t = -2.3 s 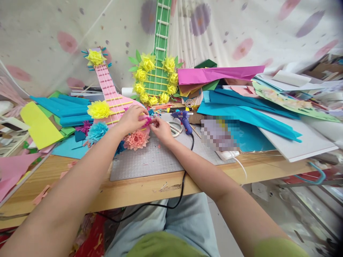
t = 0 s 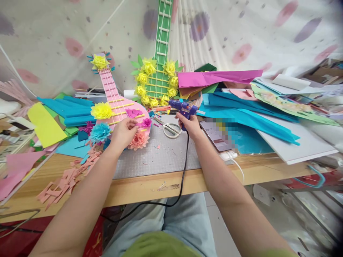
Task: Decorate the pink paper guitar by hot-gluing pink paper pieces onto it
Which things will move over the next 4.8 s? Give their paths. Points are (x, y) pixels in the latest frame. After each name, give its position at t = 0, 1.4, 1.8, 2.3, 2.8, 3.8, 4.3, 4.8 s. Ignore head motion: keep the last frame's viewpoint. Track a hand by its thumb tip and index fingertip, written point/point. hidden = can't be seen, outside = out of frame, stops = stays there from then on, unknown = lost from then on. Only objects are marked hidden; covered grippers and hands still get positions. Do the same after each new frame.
blue hot glue gun: (184, 109) (165, 123) (184, 112) (183, 117) stops
small pink paper petal: (136, 124) (140, 123) (136, 121) (135, 122) (133, 117) (139, 120) hidden hidden
left hand: (138, 127)/(137, 124) (140, 129)/(138, 124) (138, 123)/(136, 123) (137, 124)/(133, 122) (134, 117)/(129, 114) (137, 126)/(133, 122) (143, 126)/(135, 120) (144, 126)/(137, 120)
right hand: (175, 113)/(176, 119) (160, 129)/(163, 131) (177, 114)/(178, 120) (178, 120)/(187, 113) (148, 123)/(149, 112) (149, 123)/(139, 117) stops

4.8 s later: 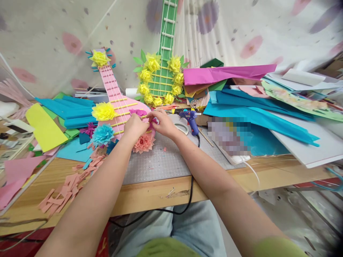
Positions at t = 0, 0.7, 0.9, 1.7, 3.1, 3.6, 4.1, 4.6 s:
blue hot glue gun: (190, 117) (190, 117) (190, 117) (190, 117) (190, 117) (191, 117) (190, 112) (170, 123)
small pink paper petal: hidden hidden hidden hidden (134, 115) (138, 113) (136, 122) (139, 128)
left hand: (148, 127)/(141, 121) (149, 121)/(147, 124) (147, 121)/(144, 122) (140, 122)/(145, 119) (139, 117)/(138, 117) (137, 114)/(137, 113) (139, 124)/(135, 117) (141, 131)/(138, 118)
right hand: (155, 123)/(145, 119) (155, 123)/(145, 119) (155, 123)/(145, 119) (167, 119)/(160, 113) (192, 131)/(205, 134) (184, 126)/(189, 123) (184, 117)/(186, 117) (163, 130)/(169, 136)

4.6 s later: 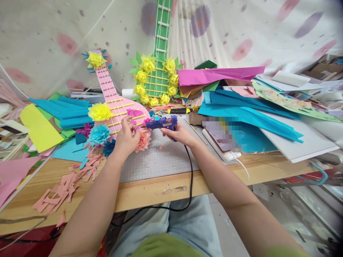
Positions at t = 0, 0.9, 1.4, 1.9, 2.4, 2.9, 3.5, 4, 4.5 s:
blue hot glue gun: (165, 123) (163, 124) (181, 112) (183, 116) stops
small pink paper petal: (135, 128) (138, 129) (139, 129) (140, 124) (160, 122) (160, 121) (161, 129) (154, 127) (153, 124)
left hand: (137, 131)/(134, 118) (139, 133)/(136, 120) (142, 130)/(136, 121) (142, 124)/(137, 124) (163, 121)/(158, 122) (161, 122)/(156, 121) (151, 127)/(156, 120) (148, 123)/(151, 120) (148, 123)/(150, 119)
right hand: (158, 129)/(164, 135) (158, 130)/(165, 135) (173, 114)/(174, 122) (178, 119)/(186, 114) (158, 128)/(158, 120) (160, 124)/(162, 125) (160, 131)/(163, 133) (153, 130)/(158, 130) (153, 128)/(156, 129)

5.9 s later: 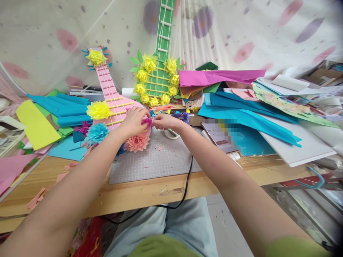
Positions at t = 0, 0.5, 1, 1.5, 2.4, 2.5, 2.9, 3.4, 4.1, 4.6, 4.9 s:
blue hot glue gun: (182, 116) (182, 116) (182, 116) (182, 116) (182, 116) (182, 116) (183, 118) (183, 118) (186, 110) (167, 125) (165, 127)
small pink paper petal: hidden hidden hidden hidden (130, 119) (131, 119) (130, 117) (130, 115) (131, 115) (133, 124) (134, 125)
left hand: (147, 123)/(149, 119) (147, 123)/(149, 119) (145, 120)/(148, 116) (132, 113)/(132, 108) (133, 121)/(128, 122) (133, 122)/(129, 122) (131, 121)/(129, 120) (126, 120)/(128, 117) (131, 118)/(128, 111) (136, 130)/(131, 121) (137, 130)/(130, 120)
right hand: (151, 125)/(155, 127) (153, 126)/(153, 126) (152, 125)/(151, 125) (150, 125)/(149, 122) (205, 105)/(195, 112) (193, 108)/(189, 112) (175, 119)/(183, 118) (176, 121)/(183, 119) (179, 114)/(181, 117) (160, 132)/(163, 134) (158, 134)/(162, 134)

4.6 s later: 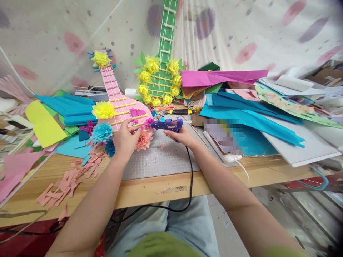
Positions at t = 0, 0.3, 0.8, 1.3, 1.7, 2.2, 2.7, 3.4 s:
blue hot glue gun: (169, 125) (168, 127) (167, 127) (168, 126) (191, 112) (187, 116) stops
left hand: (139, 129)/(134, 120) (140, 129)/(133, 120) (141, 129)/(134, 119) (142, 130)/(136, 121) (141, 129)/(141, 125) (140, 126)/(139, 125) (139, 125)/(138, 124) (137, 123)/(137, 123)
right hand: (163, 131)/(166, 134) (161, 133)/(164, 134) (161, 133)/(161, 130) (162, 131)/(164, 132) (183, 114)/(184, 119) (182, 117)/(192, 113) (149, 124)/(150, 123) (139, 123)/(142, 125)

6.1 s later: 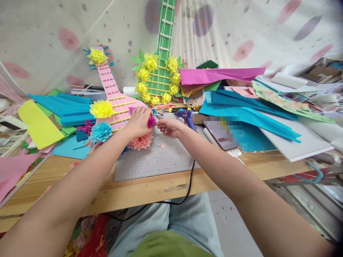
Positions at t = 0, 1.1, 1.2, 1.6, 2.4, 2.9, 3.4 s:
left hand: (151, 126)/(152, 118) (146, 122)/(157, 112) (144, 119)/(153, 109) (117, 96)/(115, 88) (134, 120)/(129, 118) stops

